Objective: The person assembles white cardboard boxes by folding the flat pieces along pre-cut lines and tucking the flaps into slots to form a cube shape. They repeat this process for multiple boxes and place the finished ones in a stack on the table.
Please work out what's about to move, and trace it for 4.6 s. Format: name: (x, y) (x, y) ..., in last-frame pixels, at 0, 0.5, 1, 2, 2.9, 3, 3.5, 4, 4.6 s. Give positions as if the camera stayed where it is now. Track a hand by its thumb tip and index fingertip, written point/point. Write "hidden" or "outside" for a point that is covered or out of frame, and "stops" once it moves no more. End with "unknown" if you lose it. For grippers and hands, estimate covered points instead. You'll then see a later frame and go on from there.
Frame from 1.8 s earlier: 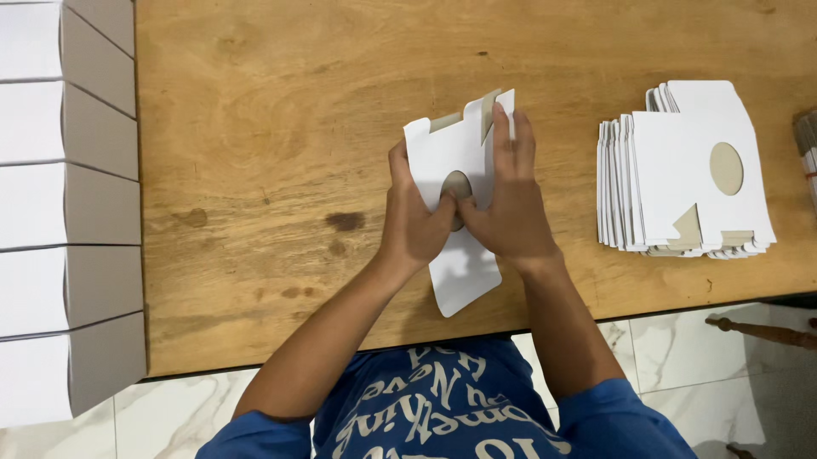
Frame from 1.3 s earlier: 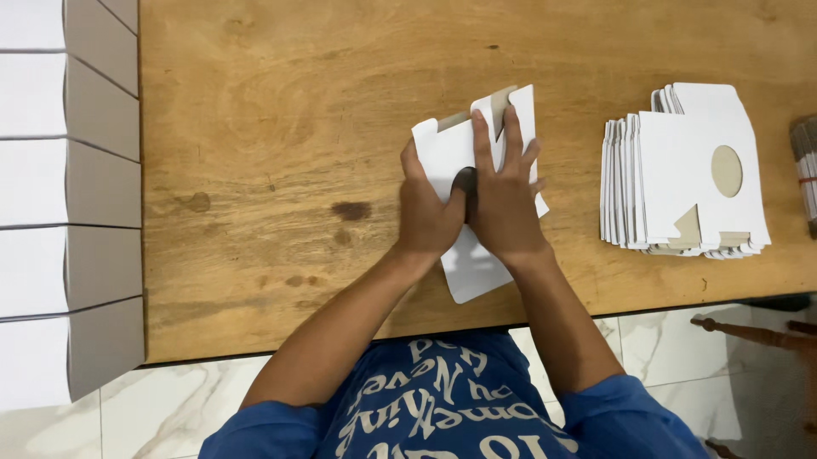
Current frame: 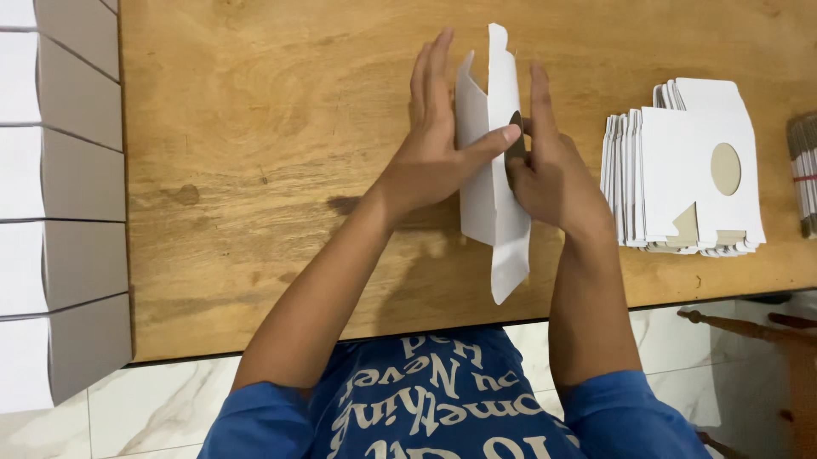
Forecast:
white cardboard box with oval window: (495, 159) (493, 150) (453, 153) (454, 162) (450, 160) (449, 157) stops
left hand: (516, 129)/(450, 30) (495, 138)/(429, 64) (452, 136)/(424, 84) (454, 164)/(458, 123) (452, 169)/(458, 134) (450, 165)/(457, 128) (458, 164)/(466, 127) (457, 160)/(465, 126) (453, 152)/(462, 125)
right hand: (520, 159)/(539, 65) (529, 148)/(553, 51) (495, 145)/(482, 118) (502, 181)/(495, 159) (491, 125)/(496, 124) (494, 134)/(501, 135) (508, 142)/(516, 145) (506, 139)/(513, 145) (511, 162)/(516, 170)

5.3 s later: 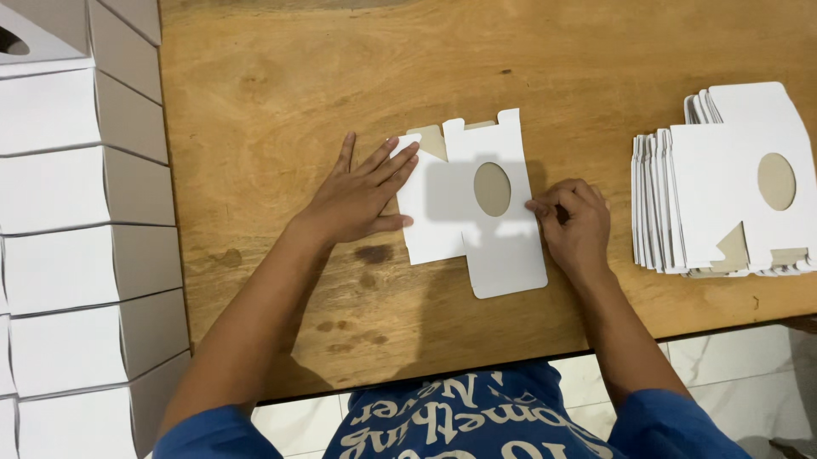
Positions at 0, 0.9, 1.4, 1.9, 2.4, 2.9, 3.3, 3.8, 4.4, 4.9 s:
white cardboard box with oval window: (470, 198) (495, 176) (461, 176) (463, 169) (474, 193) (484, 107) (498, 29) outside outside outside
left hand: (414, 222)/(417, 160) (479, 193)/(445, 21) (437, 144)/(367, 45) (466, 111)/(390, 55) (482, 103)/(400, 62) (504, 150)/(488, 55) (476, 95)/(434, 120) (434, 70)/(399, 106) (456, 83)/(445, 80) (403, 45)/(405, 71)
right hand: (530, 199)/(539, 206) (625, 136)/(610, 18) (595, 138)/(633, 27) (489, 110)/(520, 3) (520, 100)/(477, 74) (498, 131)/(498, 147) (526, 75)/(492, 101) (527, 49)/(528, 59) (528, 51)/(537, 61) (552, 138)/(525, 138)

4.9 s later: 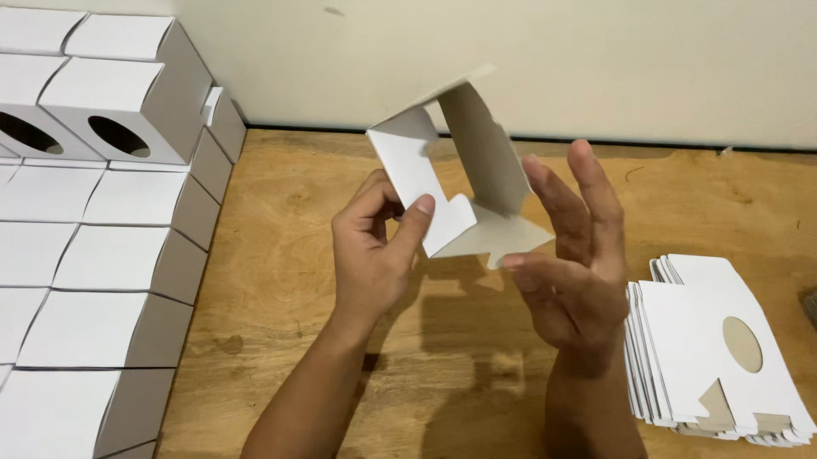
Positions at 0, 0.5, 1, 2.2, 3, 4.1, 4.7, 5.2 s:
white cardboard box with oval window: (456, 172) (471, 168) (463, 164) (511, 241) (498, 219) (467, 244) (472, 252) (481, 202)
left hand: (428, 198)/(426, 213) (477, 230)/(462, 237) (488, 231)/(454, 248) (489, 248)/(467, 171) (457, 215)/(460, 166) (478, 308)/(466, 211) (473, 237)/(478, 226) (449, 265)/(465, 170)
right hand: (524, 268)/(506, 267) (532, 213)/(549, 164) (497, 196)/(570, 133) (564, 211)/(536, 198) (544, 184)/(538, 177) (492, 244)/(514, 237) (506, 256)/(498, 207) (484, 257)/(507, 203)

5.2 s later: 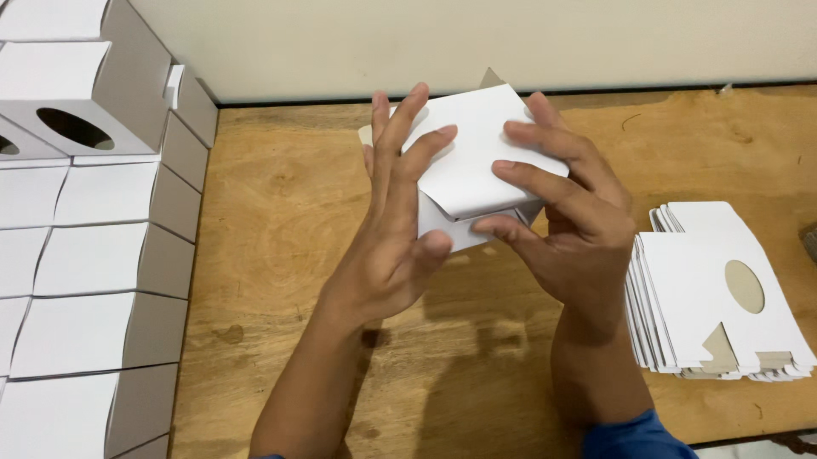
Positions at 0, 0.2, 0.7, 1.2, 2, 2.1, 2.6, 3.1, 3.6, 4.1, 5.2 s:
white cardboard box with oval window: (472, 166) (463, 167) (459, 162) (460, 165) (477, 153) (470, 154) (460, 138) (459, 191) (463, 153) (470, 124) (446, 247)
left hand: (442, 239)/(453, 131) (454, 212)/(457, 173) (459, 204)/(467, 186) (438, 207)/(456, 194) (478, 198)/(481, 139) (461, 189)/(479, 163) (390, 173)/(402, 170) (444, 189)/(445, 197) (427, 178)/(406, 167) (470, 235)/(443, 205) (427, 299)/(416, 231)
right hand: (480, 225)/(501, 164) (498, 203)/(498, 172) (479, 194)/(491, 178) (487, 194)/(506, 159) (489, 194)/(495, 159) (494, 187)/(481, 163) (489, 186)/(500, 148) (499, 218)/(465, 203) (502, 183)/(514, 120) (498, 230)/(481, 219) (474, 301)/(477, 251)

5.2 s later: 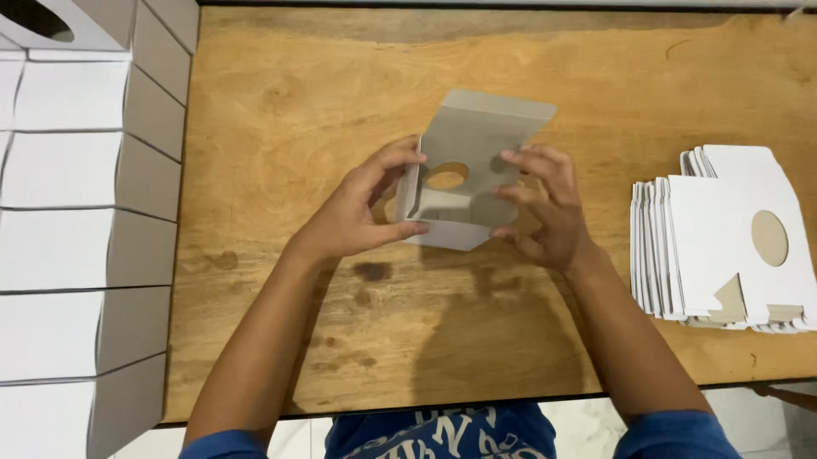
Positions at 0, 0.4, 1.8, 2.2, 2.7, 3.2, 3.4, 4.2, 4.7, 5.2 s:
white cardboard box with oval window: (457, 179) (453, 195) (480, 217) (481, 212) (472, 199) (482, 202) (474, 208) (471, 216) (464, 218) (460, 216)
left hand: (432, 235)/(425, 158) (430, 240)/(428, 201) (437, 230)/(434, 233) (438, 237)/(433, 236) (433, 232)/(439, 236) (429, 248)/(465, 223) (454, 265)/(478, 222) (443, 243)/(429, 195) (441, 249)/(439, 212) (448, 262)/(442, 213)
right hand: (484, 240)/(491, 186) (484, 270)/(468, 222) (528, 253)/(512, 260) (538, 230)/(518, 243) (510, 254)/(496, 231) (486, 250)/(478, 216) (479, 250)/(474, 217) (501, 218)/(541, 160) (490, 263)/(493, 230) (464, 255)/(470, 216)

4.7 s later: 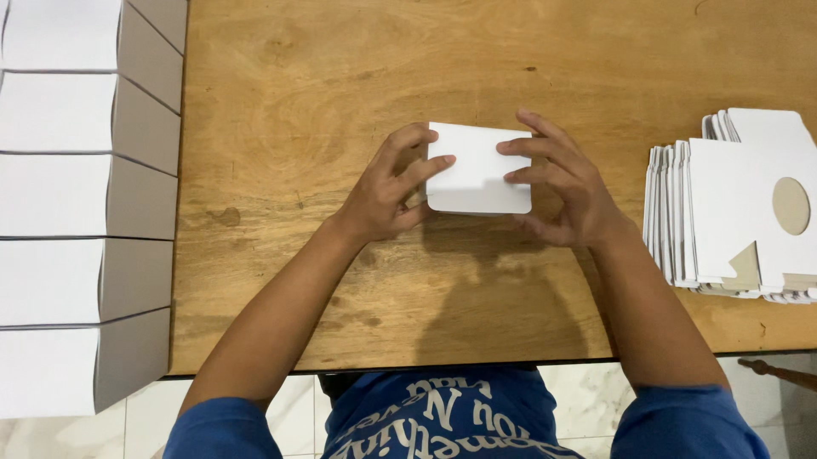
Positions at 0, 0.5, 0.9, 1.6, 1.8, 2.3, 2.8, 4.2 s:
white cardboard box with oval window: (477, 170) (474, 166) (469, 163) (478, 167) (478, 165) (482, 166) (454, 162) (441, 151)
left hand: (452, 205)/(451, 163) (459, 215)/(455, 163) (456, 203)/(430, 140) (459, 219)/(448, 143) (457, 216)/(449, 146) (466, 210)/(481, 195) (468, 230)/(487, 219) (407, 184)/(413, 173)
right hand: (504, 216)/(508, 181) (476, 209)/(484, 167) (491, 183)/(489, 166) (489, 193)/(501, 174) (485, 194)/(485, 193) (478, 203)/(482, 196) (486, 211)/(483, 154) (473, 186)/(471, 160)

